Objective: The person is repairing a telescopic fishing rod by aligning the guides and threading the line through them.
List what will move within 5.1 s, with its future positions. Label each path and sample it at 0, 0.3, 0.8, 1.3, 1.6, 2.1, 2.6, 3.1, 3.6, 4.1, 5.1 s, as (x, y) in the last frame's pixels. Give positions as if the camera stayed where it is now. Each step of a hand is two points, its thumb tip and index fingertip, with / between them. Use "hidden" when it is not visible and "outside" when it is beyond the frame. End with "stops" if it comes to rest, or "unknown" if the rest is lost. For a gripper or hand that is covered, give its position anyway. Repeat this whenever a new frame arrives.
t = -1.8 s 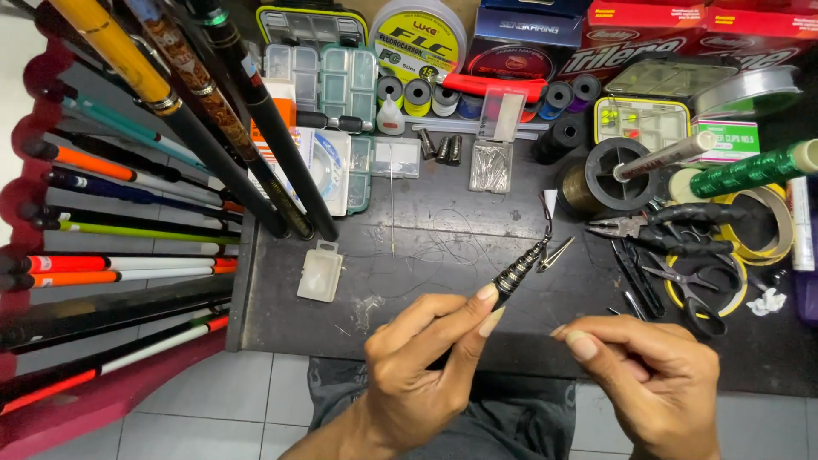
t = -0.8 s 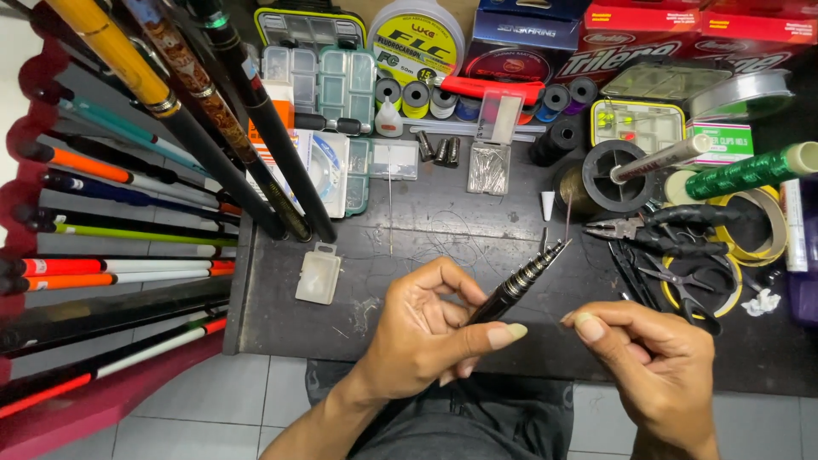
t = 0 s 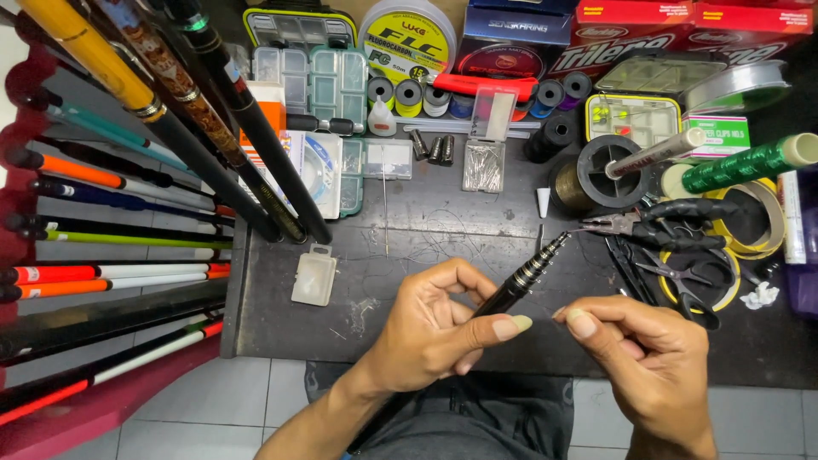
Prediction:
black telescopic fishing rod: (495, 304) (503, 299) (507, 294) (497, 302) (498, 302) (500, 297) (492, 292) (498, 296) (500, 300) (508, 307) (512, 298)
thin fishing line: (547, 318) (544, 317) (543, 315) (530, 307) hidden hidden hidden hidden hidden hidden hidden
left hand: (514, 325)/(489, 306) (510, 321)/(495, 322) (495, 299)/(522, 320) (518, 326)/(489, 291) (519, 327)/(480, 274) (517, 322)/(478, 261) (521, 313)/(476, 262) (521, 316)/(476, 267) (518, 324)/(484, 286) (528, 347)/(512, 302) (519, 323)/(499, 313)
right hand: (575, 320)/(562, 322) (575, 319)/(562, 321) (575, 315)/(562, 317) (570, 337)/(540, 307) (563, 335)/(522, 300) (560, 335)/(526, 243) (582, 343)/(549, 251) (586, 336)/(553, 244) (576, 325)/(542, 236) (572, 319)/(537, 228) (567, 319)/(535, 227)

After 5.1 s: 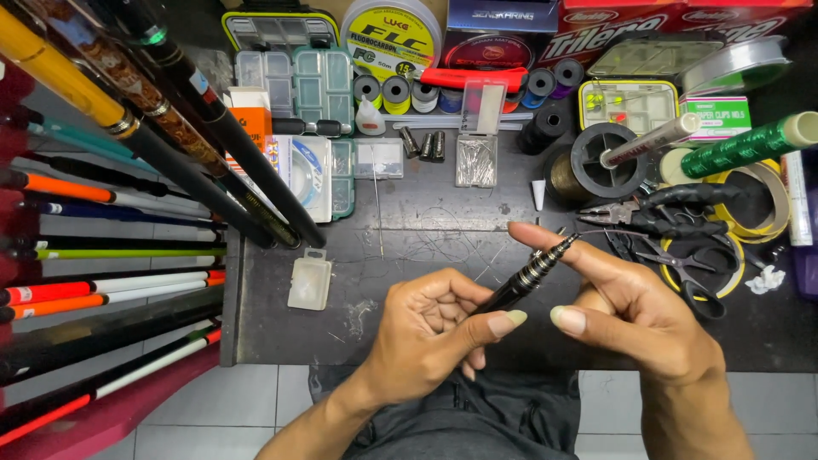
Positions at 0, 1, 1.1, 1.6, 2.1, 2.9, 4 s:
black telescopic fishing rod: (504, 298) (508, 290) (508, 289) (494, 295) (507, 282) (483, 286) (503, 285)
left hand: (511, 324)/(492, 314) (501, 315)/(494, 301) (502, 310)/(502, 305) (515, 325)/(493, 291) (499, 304)/(497, 309) (503, 298)/(452, 251) (495, 304)/(502, 275)
right hand: (560, 318)/(526, 224) (565, 307)/(533, 222) (567, 306)/(532, 225) (567, 305)/(532, 228) (575, 301)/(541, 226) (572, 302)/(557, 276) (518, 300)/(474, 250)

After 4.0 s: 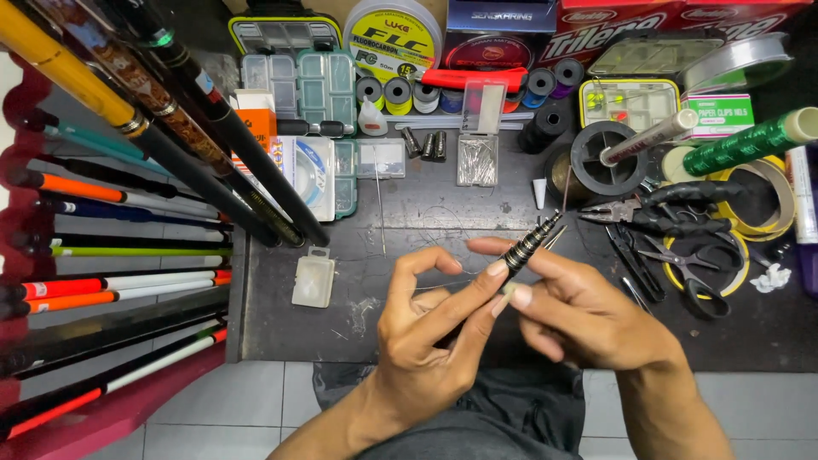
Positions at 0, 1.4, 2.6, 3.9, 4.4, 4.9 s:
black telescopic fishing rod: (500, 279) (475, 303) (475, 310) (476, 319) (472, 314) (481, 302)
thin fishing line: hidden (489, 263) (573, 248) (589, 222) (546, 251) (492, 316)
left hand: (492, 298)/(498, 268) (480, 324)/(478, 288) (484, 326)/(480, 287) (487, 332)/(484, 295) (484, 328)/(479, 289) (476, 332)/(471, 300)
right hand: (516, 294)/(473, 246) (498, 275)/(475, 253) (598, 263)/(598, 269) (617, 214)/(612, 210) (562, 247)/(559, 246) (555, 324)/(461, 287)

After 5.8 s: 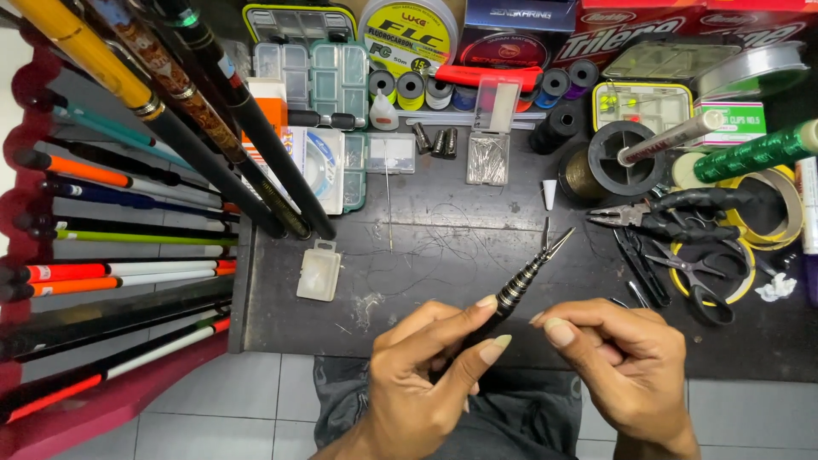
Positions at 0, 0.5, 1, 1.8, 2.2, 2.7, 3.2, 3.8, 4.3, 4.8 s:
black telescopic fishing rod: (497, 313) (494, 312) (485, 315) (501, 309) (498, 324) (508, 315) (509, 304) (490, 329) (455, 325) (462, 340)
thin fishing line: (527, 322) (519, 312) (525, 328) (522, 312) (525, 321) (525, 322) (520, 325) (494, 270) (511, 318) (499, 272)
left hand: (497, 347)/(489, 306) (487, 335)/(483, 268) (489, 336)/(482, 285) (490, 328)/(509, 340) (507, 351)/(499, 334) (498, 333)/(521, 344) (501, 319)/(509, 367) (479, 341)/(486, 393) (444, 342)/(453, 388) (453, 351)/(454, 398)
right hand: (555, 327)/(540, 328) (546, 323)/(531, 316) (552, 339)/(540, 334) (548, 327)/(530, 312) (549, 329)/(532, 322) (552, 325)/(535, 325) (538, 331)/(525, 331) (559, 346)/(482, 272) (543, 340)/(547, 347) (524, 277)/(535, 286)

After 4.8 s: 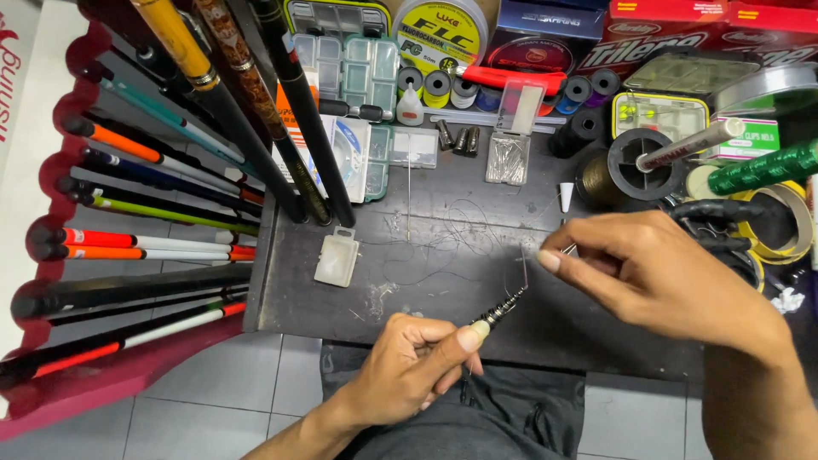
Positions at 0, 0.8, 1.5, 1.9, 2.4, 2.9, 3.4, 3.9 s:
black telescopic fishing rod: (484, 322) (438, 275) (467, 309) (465, 313) (452, 282) (424, 273) (437, 284) (525, 306)
thin fishing line: (524, 259) (574, 288) (643, 303) (677, 256) (573, 294) (544, 299) (513, 271) (513, 353)
left hand: (477, 331)/(473, 379) (436, 282)/(450, 331) (488, 305)/(465, 333) (484, 309)/(455, 349) (451, 296)/(461, 331) (418, 289)/(438, 324) (437, 300)/(456, 337) (516, 322)/(512, 366)
right hand: (548, 265)/(556, 276) (684, 310)/(660, 304) unknown

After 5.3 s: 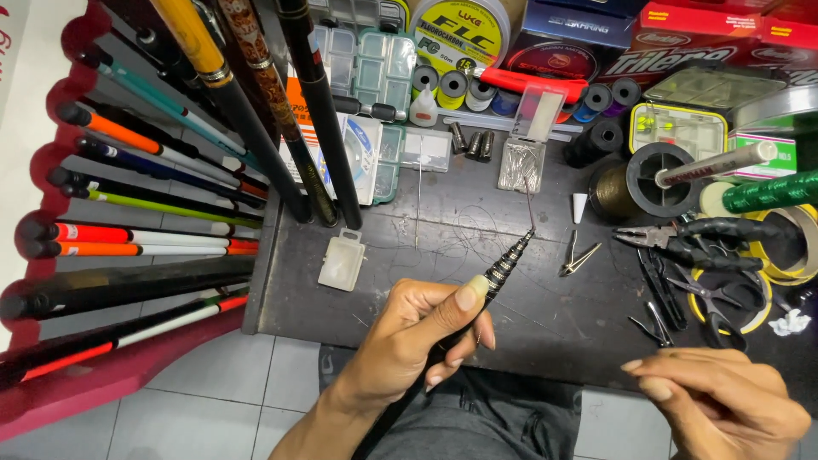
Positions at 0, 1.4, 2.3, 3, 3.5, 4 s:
black telescopic fishing rod: (478, 302) (477, 316) (481, 305) (482, 312) (489, 303) (489, 323)
thin fishing line: (601, 351) (598, 305) (624, 289) (621, 295) stops
left hand: (476, 291)/(493, 349) (505, 349)/(473, 334) (485, 319)/(493, 336) (504, 333)/(490, 338) (493, 315)/(503, 340) (513, 350)/(488, 330)
right hand: (641, 368)/(641, 366) (661, 342)/(673, 334) (664, 344)/(671, 341) (653, 338)/(663, 335) stops

